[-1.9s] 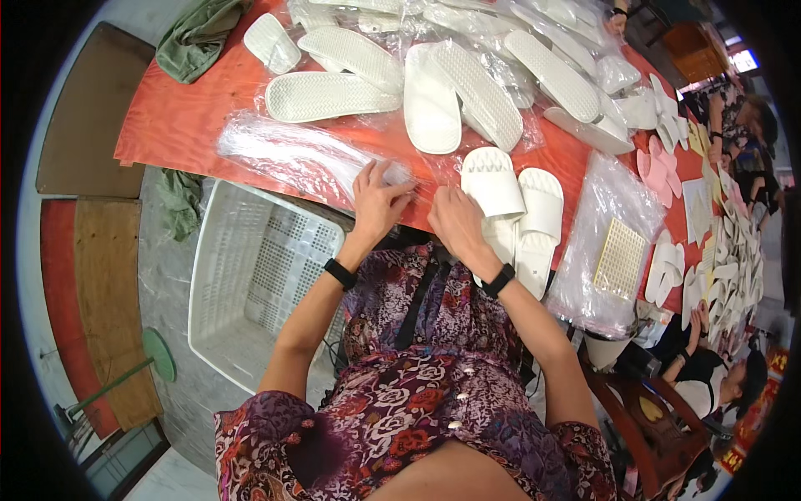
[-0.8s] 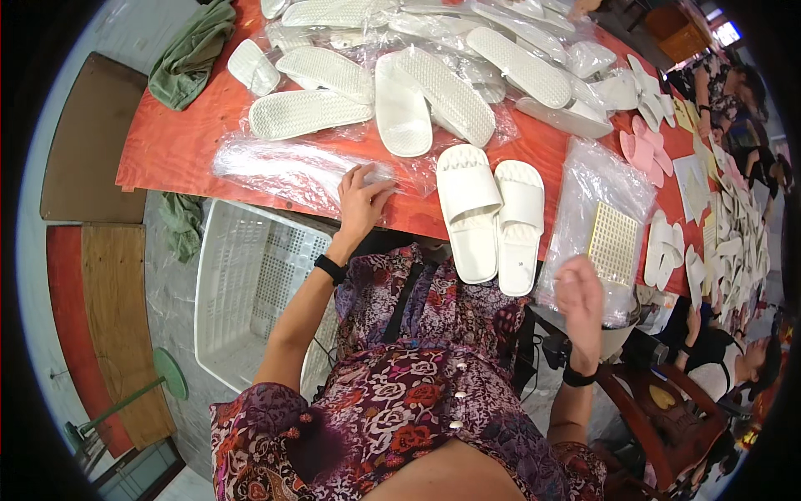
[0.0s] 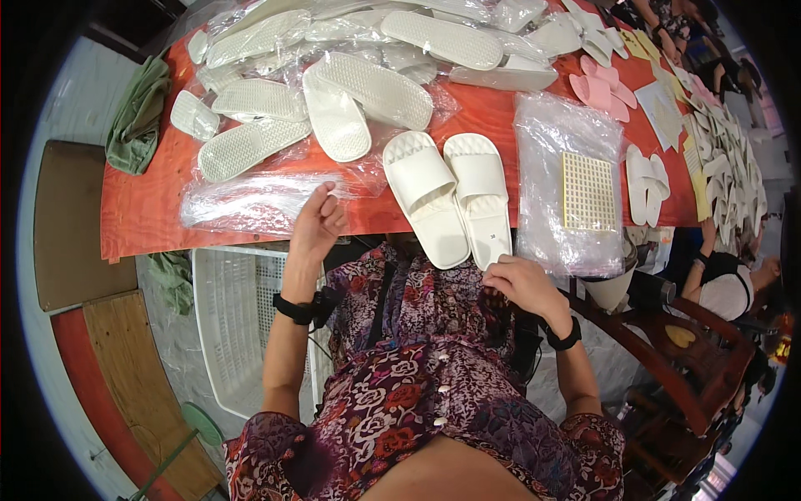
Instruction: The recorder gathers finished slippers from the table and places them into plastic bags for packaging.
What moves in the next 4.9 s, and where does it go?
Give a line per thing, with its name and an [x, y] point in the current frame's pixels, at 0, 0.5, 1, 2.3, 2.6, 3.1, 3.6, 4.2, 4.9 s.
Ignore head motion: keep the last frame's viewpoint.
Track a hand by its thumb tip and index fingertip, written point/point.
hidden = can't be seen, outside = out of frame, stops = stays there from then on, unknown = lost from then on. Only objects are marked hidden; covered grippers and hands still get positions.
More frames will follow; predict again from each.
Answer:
white slide slipper: [427, 200] [427, 200] [427, 200] [427, 200] [427, 200] [427, 200] [427, 200] [427, 200] [401, 200]
thin clear plastic tie: [338, 192] [447, 225] [457, 235] [461, 174] [455, 167] [446, 156] [432, 165] [434, 172] [420, 161]
left hand: [323, 187]/[336, 186] [451, 230]/[448, 236] [444, 232]/[448, 242] [462, 152]/[457, 153] [458, 140]/[453, 142] [441, 154]/[444, 152] [438, 175]/[428, 151] [434, 179]/[436, 182] [411, 193]/[411, 182]
right hand: [491, 280]/[493, 277] [458, 230]/[451, 226] [462, 240]/[459, 229] [466, 194]/[459, 196] [469, 197]/[461, 202] [455, 161]/[455, 153] [436, 173]/[431, 167] [443, 166]/[441, 164] [428, 162]/[428, 161]

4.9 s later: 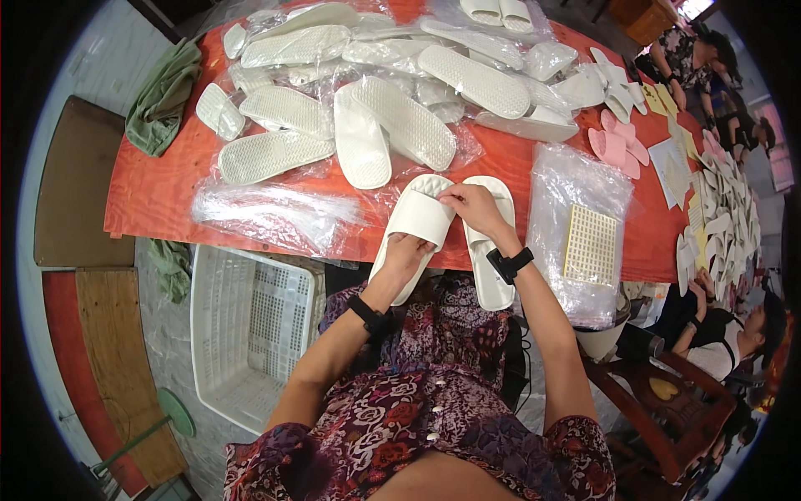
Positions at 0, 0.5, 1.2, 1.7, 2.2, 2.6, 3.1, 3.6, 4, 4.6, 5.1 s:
thin clear plastic tie: [437, 198] [436, 195] [435, 193] [455, 191] [450, 179] [449, 179] [450, 181] [450, 181] [452, 185] [450, 187] hidden
left hand: [424, 227]/[426, 217] [436, 241]/[439, 208] [434, 243]/[440, 215] [432, 258]/[433, 254] [447, 185]/[445, 181] [441, 183]/[441, 178] [441, 184]/[439, 178] [441, 186]/[440, 181] [443, 187]/[442, 184] [446, 191]/[446, 185] [402, 231]/[409, 192]
right hand: [445, 200]/[444, 199] [445, 200]/[437, 193] [439, 196]/[435, 194] [458, 182]/[456, 182] [457, 182]/[455, 179] [458, 186]/[463, 187] [458, 191]/[463, 190] [457, 189]/[464, 190] [458, 190]/[463, 190] [457, 190]/[461, 188] [493, 261]/[498, 257]

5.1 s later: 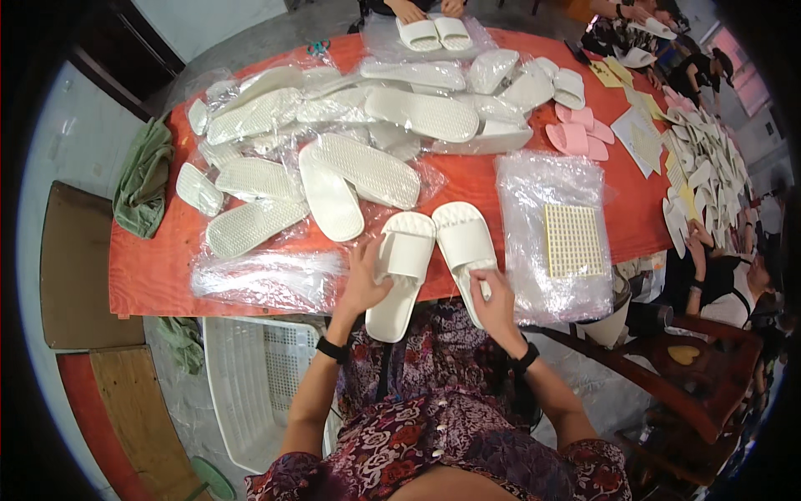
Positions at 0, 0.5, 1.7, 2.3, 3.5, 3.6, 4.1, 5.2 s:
white slide slipper: [400, 273] [429, 275] [629, 222] [613, 188] [568, 262] stops
white slide slipper: [469, 261] [472, 268] [655, 235] [637, 199] [632, 246] [632, 246] hidden hidden
white plastic basket: [258, 382] [258, 382] [258, 382] [258, 382] [260, 395] [260, 401] [249, 409] [268, 399]
left hand: [384, 272]/[381, 235] [386, 266]/[377, 233] [414, 284]/[423, 262] [356, 335]/[349, 314] [325, 365]/[317, 351] [323, 377]/[315, 362] [303, 436]/[299, 434] [288, 307]/[278, 280]
right hand: [474, 281]/[479, 275] [435, 272]/[444, 266] [648, 228]/[649, 231] [607, 208]/[611, 199] [450, 279]/[445, 260] [425, 282]/[417, 259] [444, 301]/[439, 282] [552, 358]/[552, 358]

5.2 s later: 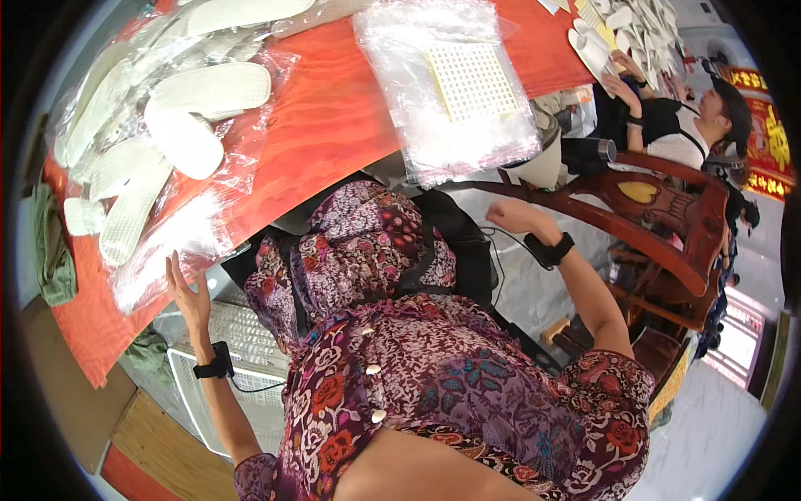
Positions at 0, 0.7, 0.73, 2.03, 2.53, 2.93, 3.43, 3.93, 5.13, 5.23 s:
left hand: [197, 272]/[175, 251] [260, 278]/[223, 261] [263, 277]/[226, 260] [300, 313]/[294, 309] [352, 331]/[345, 329] [361, 333]/[355, 333] [379, 329]/[378, 329] [380, 338]/[381, 338] [391, 345]/[398, 344] [392, 344]/[399, 343]
right hand: [490, 219]/[490, 218] [531, 274]/[533, 274] [531, 273]/[534, 273] [353, 230]/[351, 229] [275, 239]/[276, 241] [249, 263]/[255, 264] [228, 303]/[235, 301] [240, 345]/[247, 340] [281, 415]/[286, 408] [287, 417]/[292, 409]

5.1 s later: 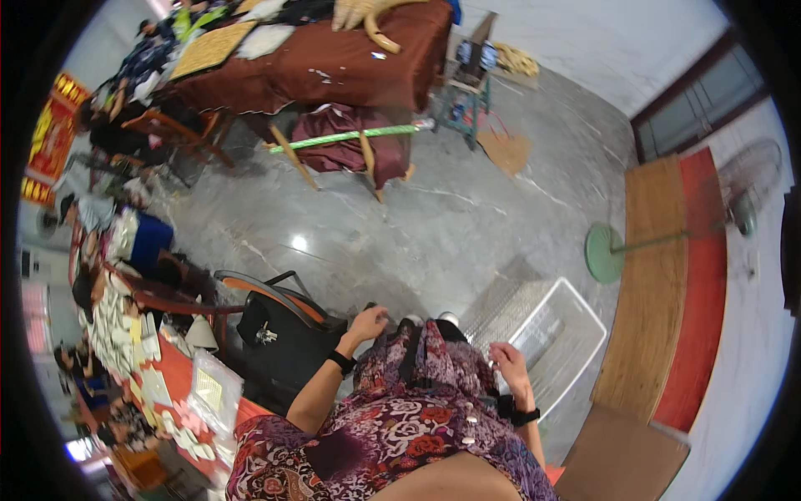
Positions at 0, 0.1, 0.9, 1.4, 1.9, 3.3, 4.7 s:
left hand: [386, 321]/[385, 311] [385, 320]/[384, 310] [346, 315]/[339, 309] [285, 266]/[282, 266] [237, 251]/[235, 255] [153, 225]/[154, 231] [138, 203]/[142, 208]
right hand: [496, 350]/[491, 346] [495, 343]/[490, 339] [406, 243]/[404, 245] [310, 203]/[312, 206] [242, 182]/[246, 186] [151, 188]/[156, 188] [154, 221]/[157, 220]

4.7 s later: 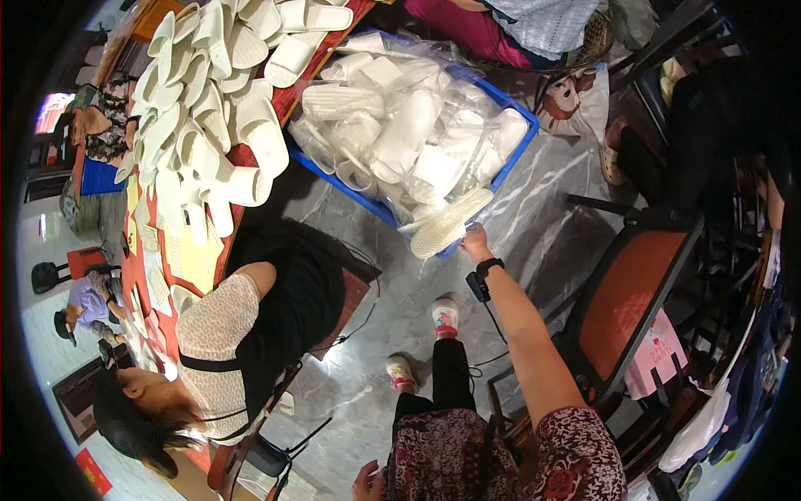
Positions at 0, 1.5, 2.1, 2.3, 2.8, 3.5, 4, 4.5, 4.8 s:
blue crate of bagged slippers: [407, 138] [440, 181] [420, 195] [408, 203] [422, 233] [426, 271] [429, 286] [430, 320] [429, 335]
left hand: [381, 475]/[374, 462] [370, 472]/[365, 459] [367, 478]/[362, 466] [362, 480]/[357, 469] [341, 475]/[338, 465] [349, 482]/[346, 472] [335, 479]/[334, 469] [346, 494]/[343, 485] [335, 493]/[332, 485]
right hand: [459, 223]/[461, 222] [490, 260]/[494, 263] [490, 264]/[502, 264] [479, 274]/[482, 276] [472, 306]/[471, 312] [463, 341]/[462, 348] [458, 352]/[458, 355] [448, 369]/[446, 375] [438, 377]/[436, 383]

